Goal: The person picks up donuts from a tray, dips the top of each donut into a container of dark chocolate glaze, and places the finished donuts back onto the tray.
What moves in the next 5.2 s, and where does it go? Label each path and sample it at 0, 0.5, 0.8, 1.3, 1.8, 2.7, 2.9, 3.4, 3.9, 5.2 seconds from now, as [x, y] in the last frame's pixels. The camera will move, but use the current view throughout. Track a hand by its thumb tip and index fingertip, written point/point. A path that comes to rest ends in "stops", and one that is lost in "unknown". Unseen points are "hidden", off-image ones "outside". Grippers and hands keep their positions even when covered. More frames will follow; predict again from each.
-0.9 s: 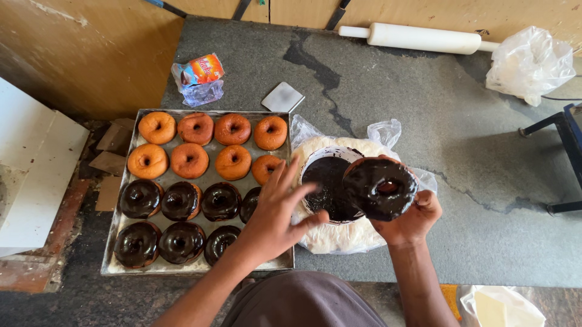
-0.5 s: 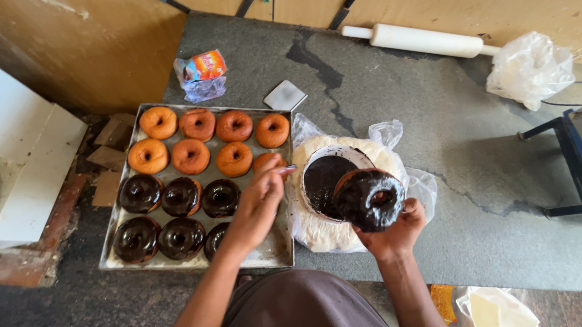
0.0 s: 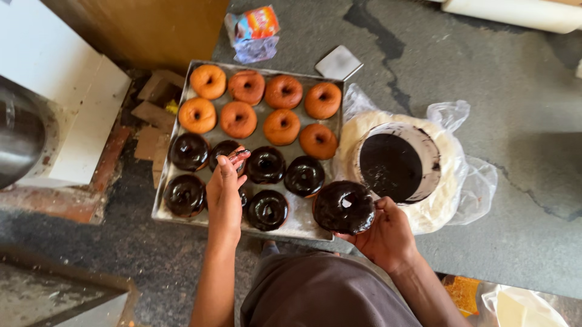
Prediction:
chocolate-glazed donut: [344, 207] [316, 216] [314, 213] [311, 215] [313, 217] [313, 217] [315, 219] [319, 220] [319, 212] [387, 158]
left hand: [220, 158]/[242, 151] [198, 170]/[222, 165] [201, 160]/[223, 158] [222, 163]/[236, 155] [219, 159]/[232, 153] [187, 210]/[210, 219] [207, 226]/[227, 231] [208, 221]/[229, 225] [201, 218]/[222, 215] [372, 184]/[363, 166]
right hand: [376, 200]/[348, 195] [340, 212]/[320, 210] [336, 209]/[316, 206] [333, 219]/[321, 213] [342, 225]/[338, 218] [329, 197]/[331, 204] [332, 199]/[333, 204] [335, 208]/[333, 212] [349, 211]/[335, 210] [436, 169]/[404, 164]

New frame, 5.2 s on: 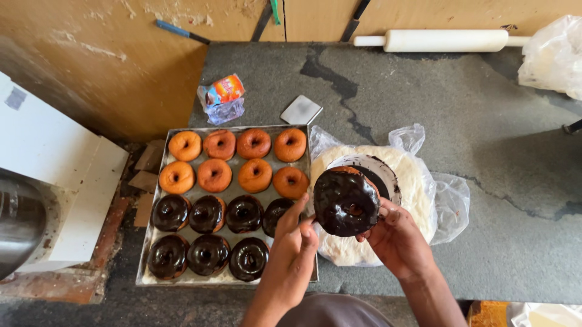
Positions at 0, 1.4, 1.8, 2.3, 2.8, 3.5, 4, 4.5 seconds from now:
chocolate-glazed donut: [346, 201] [406, 186] [381, 179] [390, 177] [405, 183] [407, 197] [419, 202] [447, 200]
left hand: [308, 229]/[321, 211] [321, 261]/[291, 241] [295, 299]/[257, 284] [316, 290]/[270, 294] [322, 295]/[272, 297] [320, 292]/[278, 285] [341, 272]/[299, 248] [353, 278]/[330, 244]
right hand: [388, 207]/[362, 205] [434, 197]/[418, 183] [405, 181]/[383, 164] [423, 182]/[402, 170] [445, 195]/[432, 198] [447, 212]/[431, 212] [461, 218]/[444, 219] [486, 222]/[475, 222]

